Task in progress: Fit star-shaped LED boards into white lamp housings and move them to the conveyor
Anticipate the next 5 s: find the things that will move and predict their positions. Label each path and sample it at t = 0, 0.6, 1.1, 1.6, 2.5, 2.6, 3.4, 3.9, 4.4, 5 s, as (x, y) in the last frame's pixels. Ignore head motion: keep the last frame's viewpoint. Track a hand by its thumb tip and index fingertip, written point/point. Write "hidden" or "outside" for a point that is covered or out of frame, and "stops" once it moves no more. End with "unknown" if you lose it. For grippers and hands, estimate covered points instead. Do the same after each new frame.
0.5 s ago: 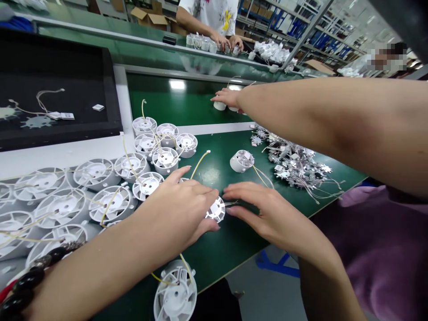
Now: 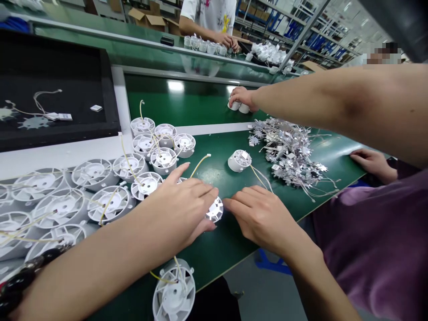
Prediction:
white round lamp housing: (212, 209) (221, 185) (228, 166) stops
white round lamp housing: hidden (186, 191) (201, 196) (201, 196) (180, 210) (180, 210) (180, 210) (196, 200) stops
star-shaped LED board with wire: (214, 208) (223, 182) (230, 163) stops
star-shaped LED board with wire: hidden hidden hidden (254, 129) (221, 188) (220, 189) (210, 181) (199, 198) stops
left hand: (214, 221)/(215, 199) (179, 198)/(178, 195) (186, 203)/(199, 199) (204, 210)/(208, 196) (218, 192)/(235, 183) (215, 188)/(237, 180) (209, 179)/(221, 172) (185, 205)/(187, 196) (193, 209)/(185, 196) (185, 208)/(188, 195)
right hand: (237, 198)/(228, 207) (199, 179)/(192, 178) (246, 161)/(237, 159) (255, 131)/(251, 138) (219, 184)/(235, 198) (219, 182)/(233, 198) (203, 193)/(223, 196) (198, 193)/(215, 201) stops

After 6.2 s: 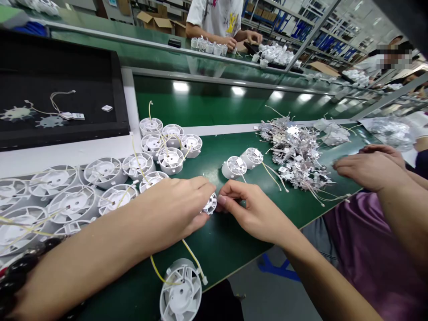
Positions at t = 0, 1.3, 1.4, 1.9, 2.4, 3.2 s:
white round lamp housing: (207, 203) (232, 196) (234, 195) (211, 199) (212, 203) (218, 198)
star-shaped LED board with wire: (209, 203) (227, 197) (228, 196) (209, 199) (209, 202) (213, 198)
left hand: (197, 209)/(205, 200) (225, 200)/(234, 189) (227, 203)/(235, 189) (218, 204)/(211, 197) (212, 207)/(212, 203) (211, 202)/(216, 199)
right hand: (217, 197)/(222, 208) (248, 197)/(235, 205) (242, 195)/(236, 206) (219, 198)/(215, 206) (232, 198)/(218, 206) (220, 200)/(217, 213)

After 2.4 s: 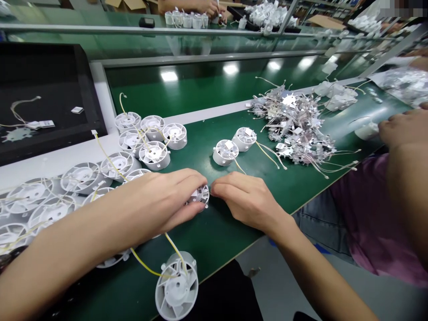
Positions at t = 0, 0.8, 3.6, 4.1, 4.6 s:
white round lamp housing: (199, 194) (202, 189) (195, 154) stops
white round lamp housing: hidden hidden (174, 216) (160, 222) (160, 222)
star-shaped LED board with wire: (201, 193) (204, 188) (198, 151) stops
left hand: (200, 198)/(202, 193) (194, 195)/(204, 189) (184, 218)/(191, 214) (193, 198)/(202, 186) (181, 125)/(226, 151)
right hand: (222, 185)/(209, 196) (211, 190)/(209, 203) unknown

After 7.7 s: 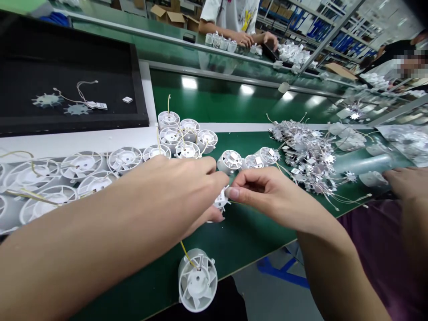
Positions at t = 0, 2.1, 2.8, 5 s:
white round lamp housing: (217, 202) (236, 182) stops
star-shaped LED board with wire: (221, 198) (239, 179) stops
right hand: (214, 196)/(236, 205) (219, 152)/(217, 144) (230, 215)/(226, 222) (249, 173)/(247, 182)

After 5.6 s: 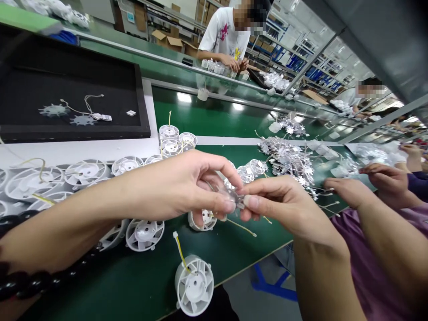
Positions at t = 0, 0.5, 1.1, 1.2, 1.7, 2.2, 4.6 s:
white round lamp housing: (202, 218) (202, 218) (207, 217) (207, 218) (209, 219) (210, 219) (210, 187)
star-shaped LED board with wire: (234, 196) (232, 191) (209, 215) (209, 217) (212, 219) (212, 219) (212, 183)
left hand: (232, 201)/(244, 196) (233, 190)/(242, 195) (201, 220)/(204, 208) (198, 222)/(201, 209) (196, 227)/(199, 213) (196, 227)/(206, 210) unknown
right hand: (238, 200)/(231, 207) (224, 204)/(232, 211) (216, 209)/(226, 225) (215, 211)/(225, 227) (215, 212)/(226, 227) (219, 215)/(219, 220) (246, 220)/(250, 242)

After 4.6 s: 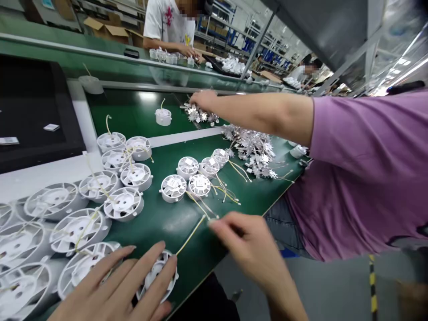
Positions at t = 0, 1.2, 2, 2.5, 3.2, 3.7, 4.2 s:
star-shaped LED board with wire: hidden (140, 243) (66, 261) (47, 262) (60, 276) (103, 247) (90, 263)
star-shaped LED board with wire: hidden hidden (69, 107) (150, 125) (189, 134) (163, 134) (109, 135)
right hand: (211, 216)/(220, 235) (180, 195)/(171, 212) (114, 207)/(124, 227) (142, 120)/(148, 113) (182, 131)/(186, 126) (125, 122)/(127, 114) unknown

